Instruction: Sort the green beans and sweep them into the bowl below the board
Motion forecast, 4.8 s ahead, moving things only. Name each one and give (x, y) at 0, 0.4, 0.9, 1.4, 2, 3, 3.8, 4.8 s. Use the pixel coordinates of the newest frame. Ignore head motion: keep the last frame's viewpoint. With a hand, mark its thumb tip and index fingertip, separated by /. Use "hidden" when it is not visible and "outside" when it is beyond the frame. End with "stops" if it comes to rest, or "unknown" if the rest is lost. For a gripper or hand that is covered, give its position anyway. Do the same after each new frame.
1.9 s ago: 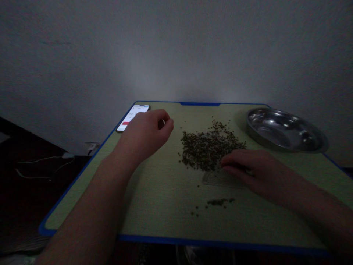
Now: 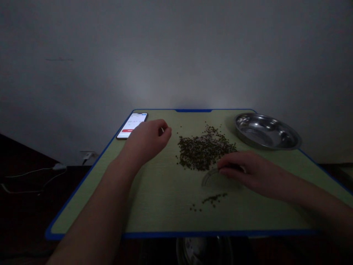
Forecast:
clear plastic protractor: (221, 180) (214, 190) (203, 204) (214, 189) (216, 205) (218, 217) (217, 221) (244, 155)
left hand: (169, 130)/(167, 137) (170, 131)/(168, 137) (171, 132)/(168, 138) (172, 132)/(168, 138) (173, 134)/(169, 139) (174, 134)/(170, 139) (175, 135)/(171, 140) outside/(195, 256)
right hand: (220, 170)/(219, 177) (212, 178)/(212, 184) (197, 189)/(196, 194) (212, 180)/(211, 187) (212, 191)/(213, 197) (213, 203)/(213, 208) (214, 209)/(214, 215) (249, 148)/(246, 150)

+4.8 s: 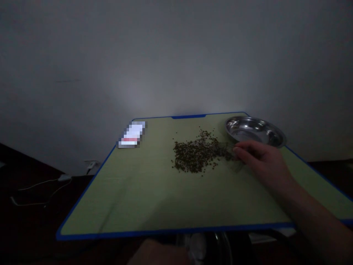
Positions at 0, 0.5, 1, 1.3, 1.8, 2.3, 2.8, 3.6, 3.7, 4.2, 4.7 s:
clear plastic protractor: (231, 156) (234, 156) (233, 156) (232, 157) (233, 156) (240, 148) (236, 150) (180, 139) (177, 140) (175, 149) (180, 154)
pile of green beans: (197, 154) (197, 154) (197, 154) (197, 154) (197, 154) (197, 154) (197, 154) (197, 154) (197, 154) (188, 160) (186, 161)
left hand: outside/(189, 253) outside/(192, 251) (193, 259)/(192, 249) (189, 249)/(186, 237) (173, 244)/(173, 226) unknown
right hand: (234, 150)/(233, 152) (239, 148)/(236, 151) (237, 150)/(235, 151) (237, 151)/(235, 152) (237, 150)/(235, 153) (247, 141)/(244, 143) (242, 143)/(238, 143) (180, 135)/(181, 134) (177, 136)/(178, 133) (179, 143)/(174, 145) (184, 146)/(179, 150)

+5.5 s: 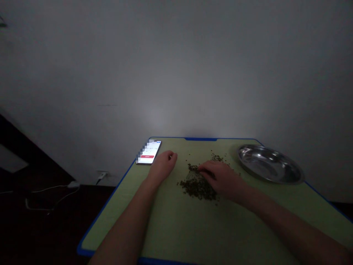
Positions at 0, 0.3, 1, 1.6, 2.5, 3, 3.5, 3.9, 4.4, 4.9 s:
clear plastic protractor: (196, 177) (197, 183) (201, 186) (205, 193) (205, 200) (207, 203) (209, 204) (211, 206) (213, 208) (223, 213)
left hand: (176, 153)/(175, 161) (176, 154)/(175, 160) (178, 157)/(178, 163) (179, 158)/(179, 164) (180, 159)/(180, 165) (181, 159)/(180, 165) stops
right hand: (202, 173)/(198, 174) (203, 178)/(198, 179) (208, 185)/(203, 187) (211, 190)/(207, 192) (211, 194)/(209, 197) (212, 198)/(212, 203) (213, 198)/(214, 203) (215, 200)/(215, 205) (217, 200)/(217, 205) (224, 200)/(227, 206)

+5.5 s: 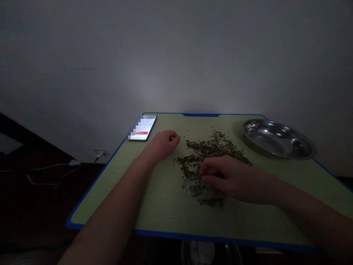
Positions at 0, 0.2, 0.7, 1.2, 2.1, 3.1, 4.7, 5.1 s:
clear plastic protractor: (201, 188) (204, 188) (219, 190) (209, 195) (238, 191) (249, 198) (256, 195) (252, 208)
left hand: (179, 138)/(178, 145) (180, 138)/(178, 145) (181, 138)/(179, 145) (181, 139)/(179, 146) (182, 140)/(180, 146) (183, 141)/(181, 147) stops
right hand: (207, 180)/(209, 184) (208, 179)/(211, 184) (219, 177)/(223, 182) (212, 185)/(214, 188) (234, 178)/(237, 185) (243, 185)/(245, 192) (256, 185)/(254, 190) (247, 194)/(248, 202)

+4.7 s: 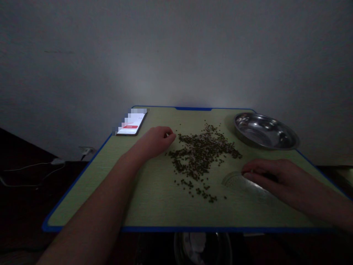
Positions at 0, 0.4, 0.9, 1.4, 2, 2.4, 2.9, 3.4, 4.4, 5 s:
clear plastic protractor: (244, 185) (241, 197) (231, 193) (225, 195) (218, 204) (217, 212) stops
right hand: (244, 175)/(243, 180) (236, 185)/(237, 192) (226, 181)/(229, 188) (221, 182)/(223, 189) (212, 189)/(218, 196) (213, 197)/(218, 204) stops

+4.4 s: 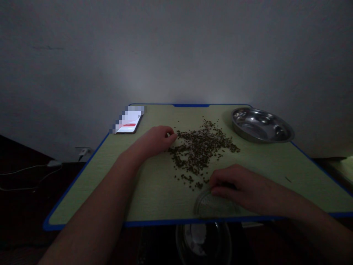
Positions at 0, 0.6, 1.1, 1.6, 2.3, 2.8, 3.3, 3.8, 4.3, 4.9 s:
clear plastic protractor: (216, 205) (216, 205) (233, 182) (231, 184) (236, 182) (234, 182) (232, 159) (216, 135) (216, 148) (221, 162)
right hand: (211, 192)/(216, 200) (212, 192)/(216, 199) (228, 172)/(235, 181) (230, 172)/(234, 182) (235, 170)/(236, 178) (231, 168)/(234, 176) (229, 153)/(229, 160) (218, 128)/(217, 129) (219, 141)/(217, 144) (227, 158)/(223, 161)

